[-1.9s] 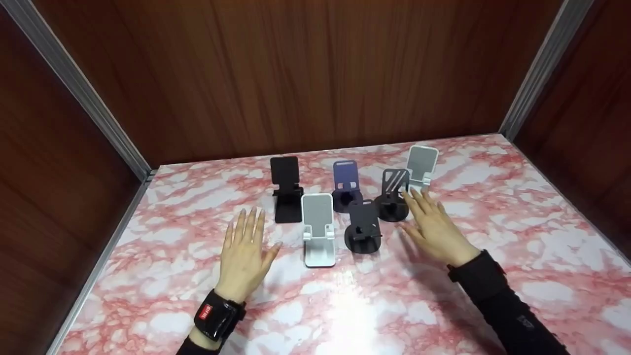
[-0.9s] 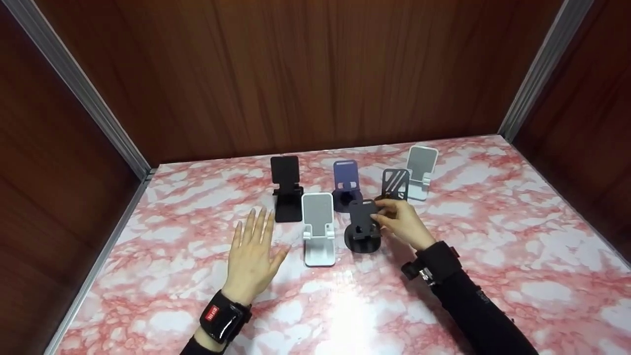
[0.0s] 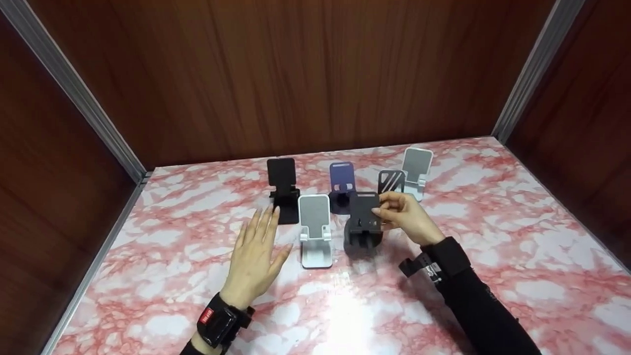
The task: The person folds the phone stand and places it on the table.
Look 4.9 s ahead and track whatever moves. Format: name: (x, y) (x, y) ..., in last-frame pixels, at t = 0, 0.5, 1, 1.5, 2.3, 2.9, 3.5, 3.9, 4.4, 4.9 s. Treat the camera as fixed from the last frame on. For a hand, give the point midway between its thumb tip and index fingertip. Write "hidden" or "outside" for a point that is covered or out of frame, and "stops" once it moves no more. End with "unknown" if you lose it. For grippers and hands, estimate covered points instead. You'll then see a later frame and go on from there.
dark gray phone stand with round base: (364, 219) (360, 216) (356, 217) (349, 222) (348, 219) (349, 218) (350, 216) (352, 218) (353, 224) (355, 229)
left hand: (289, 224) (313, 210) (332, 211) (338, 225) (337, 227) (337, 225) (338, 222) stops
right hand: (377, 206) (374, 204) (372, 206) (367, 211) (367, 209) (372, 210) (376, 212) (376, 215) (376, 220) (375, 226)

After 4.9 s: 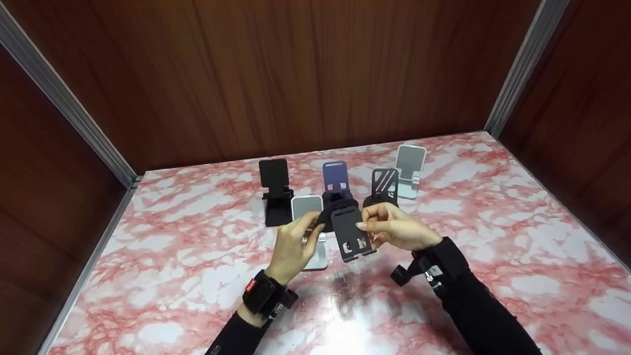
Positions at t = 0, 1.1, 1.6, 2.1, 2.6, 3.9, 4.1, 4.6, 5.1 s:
dark gray phone stand with round base: (348, 230) (345, 216) (344, 216) (342, 224) (340, 226) stops
right hand: (368, 226) (360, 207) (358, 207) (354, 212) (352, 217) stops

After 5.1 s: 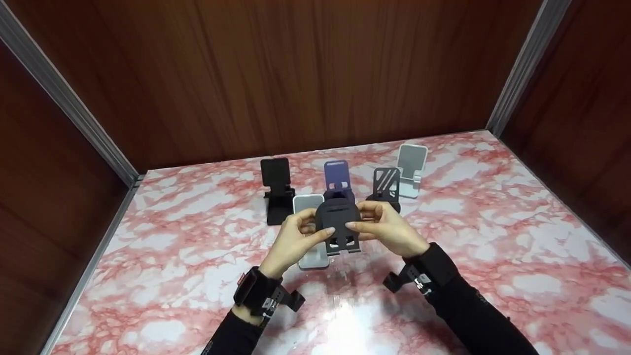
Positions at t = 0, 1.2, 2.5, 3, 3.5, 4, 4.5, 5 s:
dark gray phone stand with round base: (338, 226) (376, 218) (450, 221) (454, 219) stops
left hand: (337, 220) (302, 214) (272, 230) stops
right hand: (350, 218) (387, 208) (461, 210) (468, 205) (467, 211) (463, 201) (427, 189) (411, 184)

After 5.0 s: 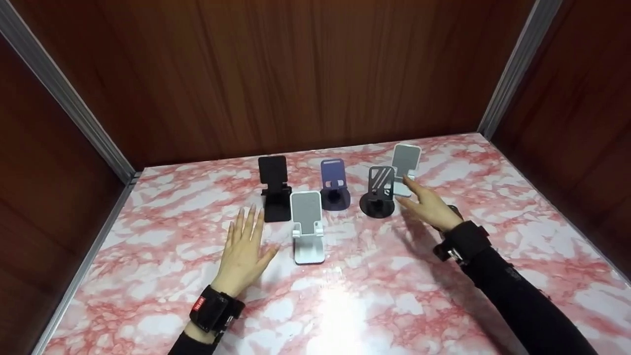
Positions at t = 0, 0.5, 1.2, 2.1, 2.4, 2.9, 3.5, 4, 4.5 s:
black phone stand with diagonal slots: (379, 192) (378, 192) (372, 190) (348, 199) (343, 205) (341, 206) (337, 212) stops
left hand: (274, 226) (281, 217) (296, 210) (330, 201) (333, 207) (330, 204) (328, 201) (326, 200) (329, 204)
right hand: (405, 183) (393, 184) (387, 189) (368, 195) (364, 202) (366, 209) (363, 221) (359, 212) (356, 201)

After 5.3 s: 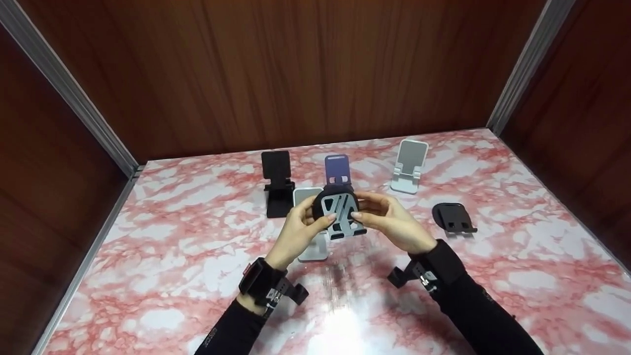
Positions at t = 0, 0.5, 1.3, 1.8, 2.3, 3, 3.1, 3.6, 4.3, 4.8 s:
black phone stand with diagonal slots: (339, 212) (338, 215) (337, 218) (337, 221) (337, 222) (339, 219) (339, 220) (342, 220) (350, 216) (371, 216)
left hand: (337, 202) (338, 205) (337, 208) (337, 210) (338, 214) (338, 209) (339, 209) (331, 198) (306, 199) (288, 209)
right hand: (357, 202) (356, 205) (355, 208) (354, 212) (352, 215) (354, 208) (354, 209) (358, 209) (368, 207) (387, 207)

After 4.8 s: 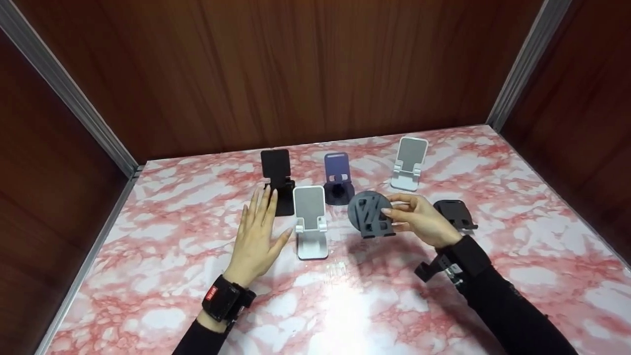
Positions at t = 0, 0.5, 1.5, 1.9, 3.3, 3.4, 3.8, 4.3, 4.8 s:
black phone stand with diagonal slots: (371, 214) (399, 207) (409, 217) (409, 219) hidden hidden (413, 218) stops
left hand: (288, 207) (273, 217) (267, 218) unknown
right hand: (387, 205) (414, 198) (423, 204) (423, 209) (388, 193) (382, 195) (365, 205) (361, 211) (357, 219)

